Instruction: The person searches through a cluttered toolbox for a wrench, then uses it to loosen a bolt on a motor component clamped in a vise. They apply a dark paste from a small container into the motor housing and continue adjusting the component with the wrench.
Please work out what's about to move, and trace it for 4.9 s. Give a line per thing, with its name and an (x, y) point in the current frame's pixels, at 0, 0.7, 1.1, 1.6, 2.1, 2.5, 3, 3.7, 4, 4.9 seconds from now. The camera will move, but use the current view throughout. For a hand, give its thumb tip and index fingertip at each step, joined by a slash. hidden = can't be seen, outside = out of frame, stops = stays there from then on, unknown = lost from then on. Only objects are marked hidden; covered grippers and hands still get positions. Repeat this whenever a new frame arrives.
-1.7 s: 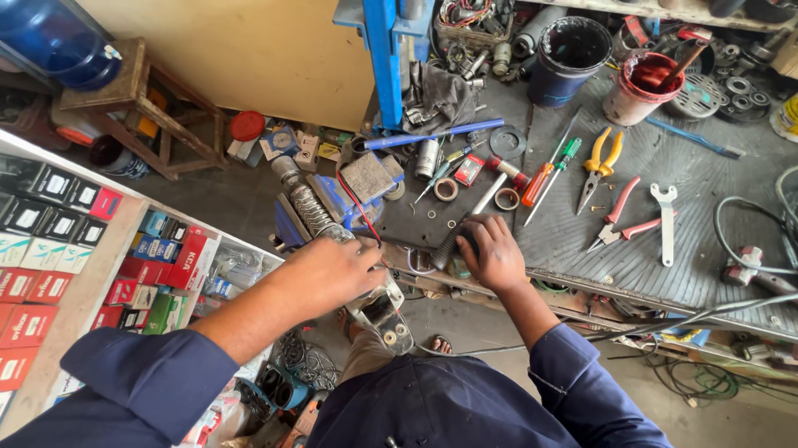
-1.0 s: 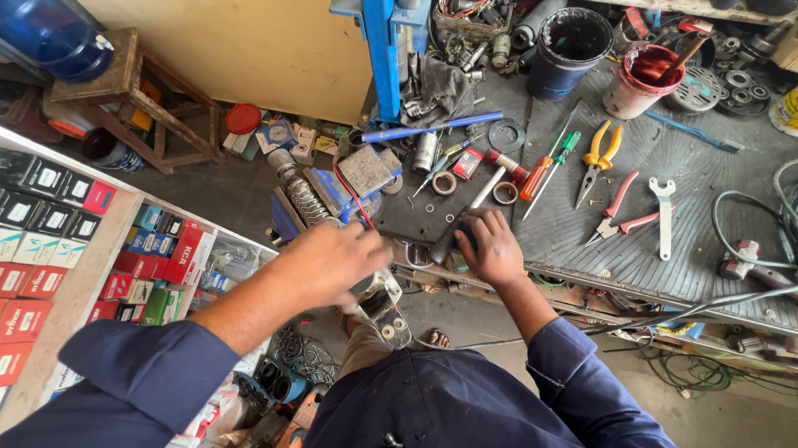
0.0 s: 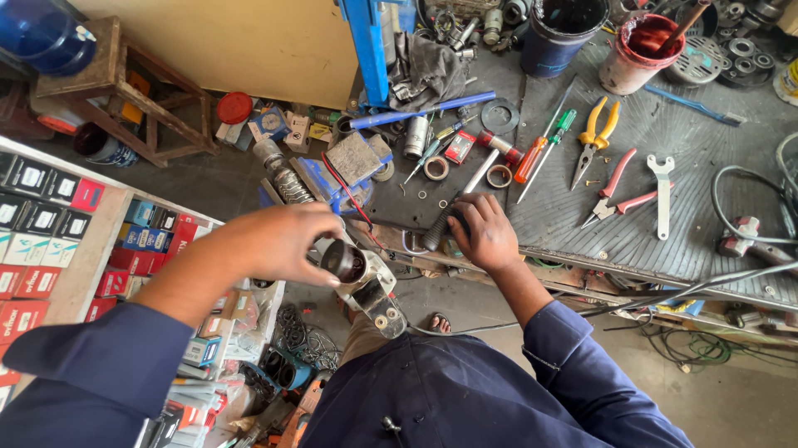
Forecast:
round black metal cap with greasy inside: (342, 260) (329, 166) (358, 166) (370, 167) stops
red-rimmed grease tub: (642, 55) (642, 55) (642, 55) (642, 55) (645, 47) (641, 39) (511, 249) (349, 381) (350, 381) (383, 343)
grease-coated wooden stick: (678, 32) (678, 32) (678, 32) hidden hidden hidden hidden hidden (379, 332) (365, 324)
left hand: (330, 285)/(334, 240) (322, 190)/(328, 146) (342, 185)/(364, 150) (303, 163)/(316, 124) (132, 249)/(112, 241) (123, 362)/(108, 366) (314, 316)/(295, 272) (291, 351)/(313, 333) (256, 362)/(274, 341) (274, 341)/(310, 338)
right hand: (451, 220)/(457, 207) (448, 223)/(456, 205) (442, 225)/(459, 202) (500, 183)/(510, 172) (596, 64)/(703, 39) (607, 28)/(665, 19) (526, 276)/(511, 209) (362, 427)/(364, 329) (346, 420)/(373, 337) (370, 374)/(416, 315)

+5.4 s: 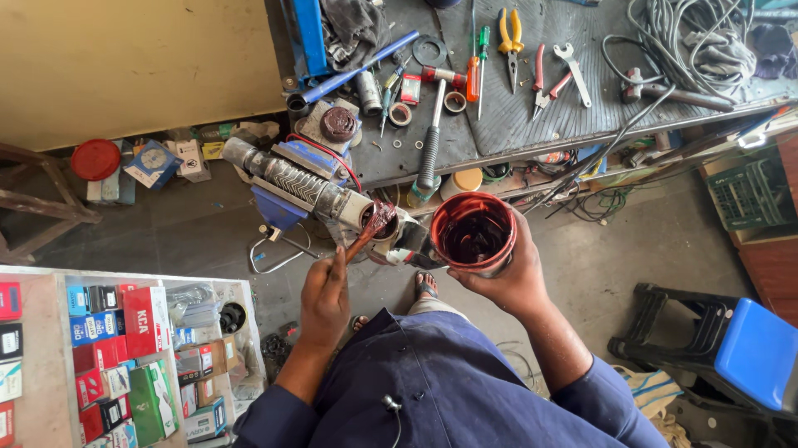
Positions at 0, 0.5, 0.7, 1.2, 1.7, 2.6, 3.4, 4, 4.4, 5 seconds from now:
red-rimmed grease tub: (475, 234) (481, 250) (469, 259) (496, 240) (565, 59) outside hidden hidden hidden hidden
grease-coated wooden stick: (358, 245) (338, 282) (375, 291) (469, 236) (546, 43) hidden hidden hidden hidden hidden
left hand: (344, 273)/(342, 245) (310, 311)/(314, 288) (346, 322)/(327, 308) (456, 264)/(467, 222) (431, 211)/(395, 164) (413, 235)/(376, 201) (424, 235)/(380, 213) (372, 264)/(392, 229) (388, 251)/(376, 221) (451, 238)/(393, 232)
right hand: (452, 273)/(495, 203) (454, 290)/(494, 213) (445, 294)/(486, 219) (461, 272)/(512, 202) (532, 82)/(571, 44) outside (435, 226)/(439, 185) (436, 220)/(437, 193) stops

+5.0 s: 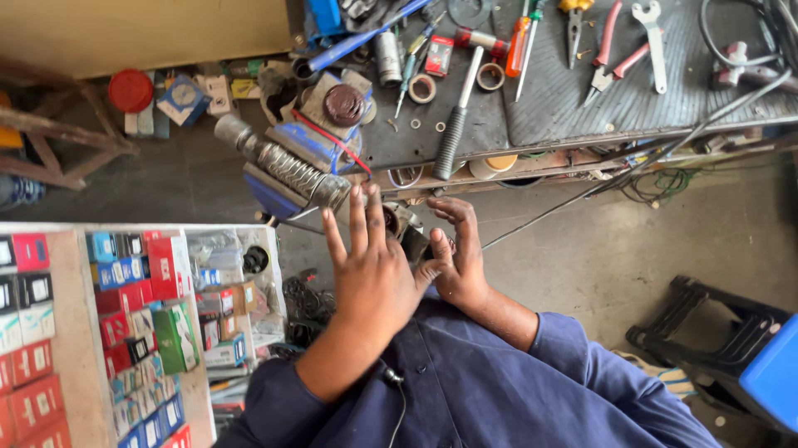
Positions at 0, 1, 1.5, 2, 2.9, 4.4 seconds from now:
left hand: (442, 260)/(381, 239) (417, 263)/(374, 221) (407, 268)/(373, 223) (368, 280)/(351, 240) (451, 242)/(397, 208) (370, 265)/(363, 207)
right hand: (431, 232)/(435, 204) (432, 232)/(435, 208) (431, 232)/(435, 207) (431, 232)/(435, 207) (451, 229)/(448, 204) (461, 223)/(468, 201)

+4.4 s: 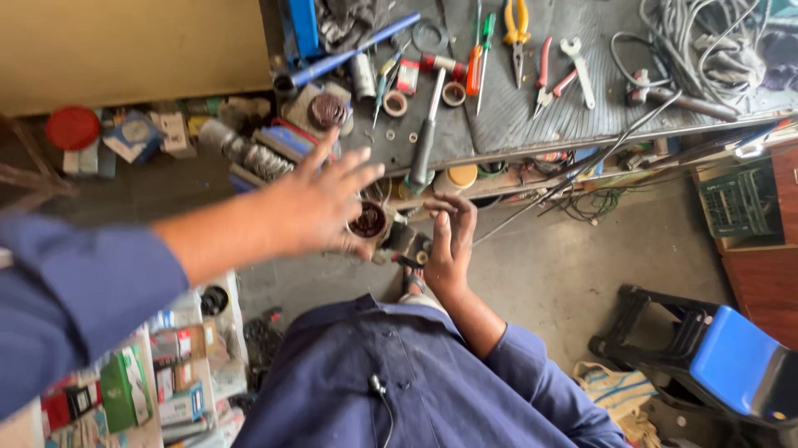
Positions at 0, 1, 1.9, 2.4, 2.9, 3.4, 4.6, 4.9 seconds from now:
red-rimmed grease tub: hidden outside outside outside (584, 32) outside outside outside
grease-coated wooden stick: hidden outside outside outside (527, 127) outside outside outside
left hand: (361, 258)/(349, 206) (377, 273)/(363, 204) (368, 326)/(325, 291) (379, 265)/(339, 241) (389, 238)/(353, 210) (398, 258)/(360, 219) (387, 249)/(360, 222) (426, 258)/(376, 211)
right hand: (442, 215)/(446, 197) (440, 197)/(443, 169) outside outside (486, 140)/(531, 63) outside (347, 127)/(340, 34) (348, 126)/(339, 27)

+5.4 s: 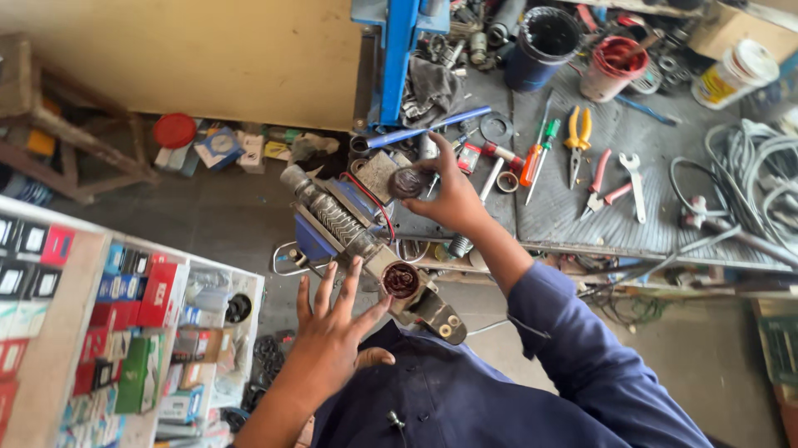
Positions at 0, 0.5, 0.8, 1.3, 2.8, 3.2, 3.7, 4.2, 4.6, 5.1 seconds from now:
round black metal cap with greasy inside: (407, 183) (392, 303) (403, 289) (409, 291) (408, 296) hidden hidden hidden hidden hidden
left hand: (396, 356)/(388, 293) (359, 320)/(375, 234) (392, 321)/(389, 224) (398, 311)/(442, 244) (395, 315)/(454, 258) (401, 293)/(460, 278) (410, 314)/(449, 251) (429, 303)/(435, 249) (435, 302)/(451, 251) (479, 274)/(471, 204)
right hand: (406, 207)/(434, 132) (396, 341)/(451, 229) (422, 326)/(489, 243) (449, 292)/(469, 266) (453, 292)/(464, 266) (451, 292)/(462, 266) (452, 292)/(462, 266) (454, 291)/(464, 269) (502, 268)/(504, 255) (463, 120)/(470, 100)

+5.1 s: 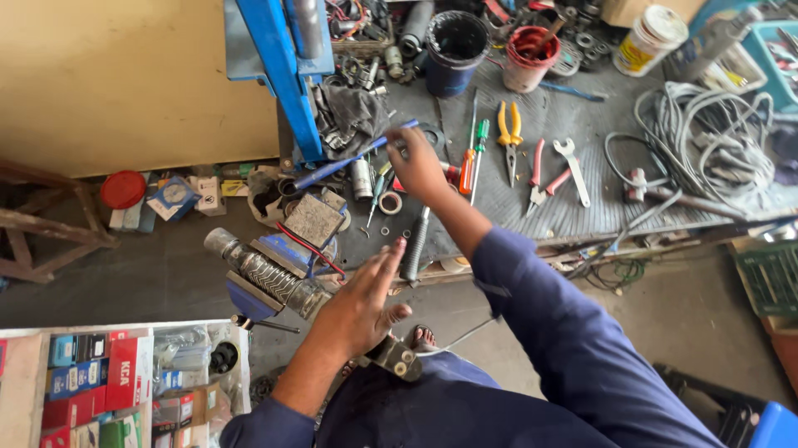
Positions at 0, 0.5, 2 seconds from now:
dirty grey rag: (352, 117) (359, 99) (363, 89)
left hand: (413, 311)/(395, 238) (395, 253)/(357, 203) (340, 338)/(323, 324)
right hand: (382, 145)/(385, 124) (373, 81)/(378, 65) (375, 166)/(376, 124)

